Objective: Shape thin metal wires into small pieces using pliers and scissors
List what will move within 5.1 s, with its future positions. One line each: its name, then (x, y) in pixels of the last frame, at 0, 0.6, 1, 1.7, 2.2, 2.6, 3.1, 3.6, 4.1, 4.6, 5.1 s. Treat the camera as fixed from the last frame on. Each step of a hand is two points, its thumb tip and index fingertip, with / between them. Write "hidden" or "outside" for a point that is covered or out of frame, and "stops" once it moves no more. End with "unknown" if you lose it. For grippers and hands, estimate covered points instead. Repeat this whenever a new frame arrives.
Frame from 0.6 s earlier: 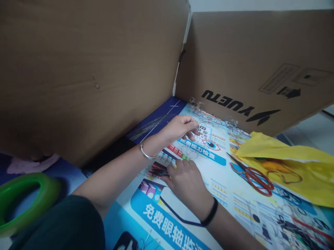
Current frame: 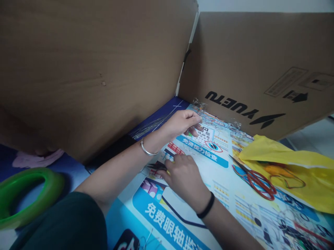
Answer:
yellow-handled needle-nose pliers: (161, 167) (174, 178) (185, 179) (238, 210) (237, 214) (235, 213) (237, 214) (260, 213) (257, 207) (238, 206) (240, 207)
bent wire figure: (203, 128) (207, 138) (210, 156) (237, 174) (236, 175) (244, 183) stops
left hand: (201, 119)/(200, 124) (204, 129)/(203, 134) (205, 140)/(204, 145) (210, 158)/(207, 163) (207, 157)/(204, 161) (205, 156)/(204, 157) (216, 175)/(213, 179) (209, 194)/(210, 198) (211, 191)/(212, 195) (212, 192)/(209, 195) (215, 201)/(213, 205)
right hand: (161, 172)/(168, 168) (175, 182)/(182, 179) (187, 184)/(194, 181) (240, 215)/(250, 217) (242, 223)/(252, 223) (244, 224)/(252, 223) (243, 222)/(252, 220) (263, 219)/(275, 220) (255, 212)/(257, 212) (236, 211)/(234, 206) (237, 211)/(235, 208)

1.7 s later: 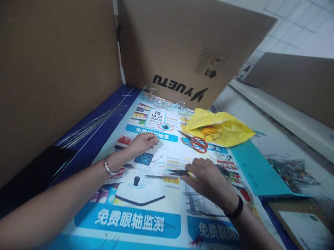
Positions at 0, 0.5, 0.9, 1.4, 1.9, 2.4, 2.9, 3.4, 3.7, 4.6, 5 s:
yellow-handled needle-nose pliers: (183, 172) (182, 176) (181, 175) (182, 175) (195, 167) (193, 164) (181, 170) (183, 169) (188, 168) (174, 159) (178, 156)
bent wire figure: (160, 149) (163, 150) (169, 155) (169, 155) (169, 155) (169, 155) (169, 155) (169, 155) (169, 155) hidden hidden
left hand: (158, 140)/(157, 145) (156, 140)/(156, 144) (154, 139)/(155, 140) (160, 153)/(160, 157) (161, 171)/(163, 174) (161, 168)/(164, 171) (161, 169)/(160, 172) (164, 174)/(164, 178) (164, 172)/(165, 175) (158, 158)/(160, 162) (169, 154)/(167, 156)
right hand: (183, 175)/(190, 173) (186, 180)/(191, 176) (187, 180)/(191, 176) (186, 179)/(191, 174) (197, 170)/(203, 167) (191, 168)/(194, 167) (180, 174)/(179, 171) (181, 174)/(180, 171) (183, 171)/(182, 173) (174, 166)/(172, 168) (171, 162)/(172, 163)

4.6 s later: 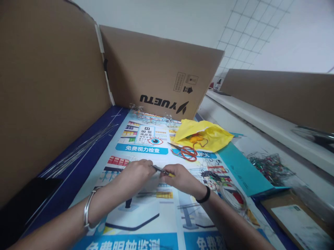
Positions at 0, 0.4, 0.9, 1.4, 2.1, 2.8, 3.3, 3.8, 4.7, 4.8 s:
short thin wire piece: (158, 172) (158, 172) (156, 174) (158, 171) (155, 163) (153, 170) (153, 171) (153, 169) (150, 171) (150, 173)
left hand: (149, 173)/(151, 177) (158, 168)/(156, 170) (156, 166)/(155, 170) (159, 163)/(159, 166) (155, 157)/(154, 163) (153, 157)/(150, 162) (153, 158)/(151, 164) (152, 156)/(151, 162) (152, 158)/(149, 163) (153, 159)/(151, 164)
right hand: (164, 178)/(163, 181) (161, 176)/(162, 176) (158, 178)/(160, 178) (160, 175)/(161, 175) (164, 170)/(165, 171) (171, 166)/(170, 162) (174, 166)/(169, 165) (172, 165)/(171, 165) (170, 168)/(169, 165) (170, 169)/(167, 166)

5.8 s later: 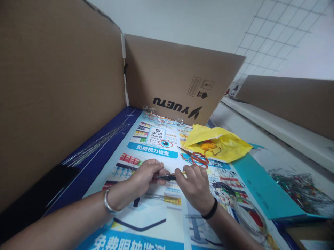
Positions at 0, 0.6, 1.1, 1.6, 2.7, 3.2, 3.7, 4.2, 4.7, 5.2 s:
yellow-handled needle-nose pliers: (171, 177) (173, 178) (177, 169) (172, 171) (172, 170) (172, 171) (172, 172) (173, 169) stops
bent wire figure: hidden hidden hidden (163, 174) (155, 171) (160, 178) (160, 179) (162, 177) stops
short thin wire piece: (160, 175) (163, 172) (165, 161) (165, 162) hidden hidden hidden hidden hidden hidden
left hand: (166, 164)/(163, 168) (166, 164)/(165, 170) (164, 159)/(163, 165) (163, 160)/(164, 161) (150, 159)/(147, 159) (160, 163)/(154, 163) (160, 164)/(154, 163) (161, 167)/(158, 164) (160, 169)/(158, 167) (160, 163)/(157, 160)
right hand: (179, 173)/(177, 171) (175, 180)/(178, 180) (176, 173)/(179, 170) (171, 174)/(174, 173) (171, 173)/(174, 172) (173, 173)/(177, 171) (174, 173)/(178, 172) (174, 172)/(177, 170) (173, 172)/(177, 171) (176, 172)/(179, 169)

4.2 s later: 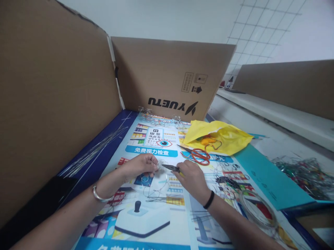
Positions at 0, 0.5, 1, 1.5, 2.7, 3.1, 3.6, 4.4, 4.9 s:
yellow-handled needle-nose pliers: (174, 169) (173, 170) (175, 170) (173, 172) (173, 174) (173, 175) (174, 174) (174, 175) (173, 176)
right hand: (174, 171)/(178, 169) (174, 172)/(177, 170) (177, 171)/(179, 168) (176, 173)/(178, 168) (174, 175)/(179, 173) (174, 176)/(179, 174) (175, 176)/(179, 174) (175, 175)/(180, 174) (174, 178)/(179, 176)

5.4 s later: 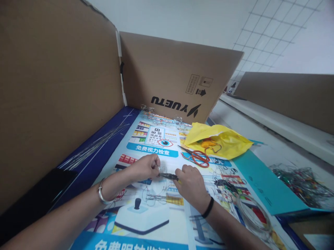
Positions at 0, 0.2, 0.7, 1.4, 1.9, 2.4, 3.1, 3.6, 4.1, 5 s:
yellow-handled needle-nose pliers: (172, 176) (174, 175) (175, 173) (175, 174) (174, 176) (175, 175) (174, 178) (179, 172) (178, 172) (182, 171)
bent wire figure: (159, 183) (160, 182) (161, 177) (160, 180) (160, 182) (160, 179) (159, 182) (160, 175) (159, 177) (164, 175)
left hand: (158, 173)/(159, 167) (160, 170)/(159, 166) (161, 167)/(159, 163) (160, 171)/(160, 165) (159, 173)/(160, 166) (161, 168)/(159, 164) (160, 173)/(160, 168) (156, 167)/(156, 162) (158, 169)/(158, 166) (160, 164)/(158, 165)
right hand: (175, 177)/(178, 177) (176, 177)/(179, 176) (177, 174)/(180, 174) (176, 176)/(179, 175) (176, 177)/(180, 176) (175, 176)/(178, 177) (176, 180)/(179, 178) (179, 174)/(183, 173) (178, 173)/(182, 173) (185, 173)/(188, 171)

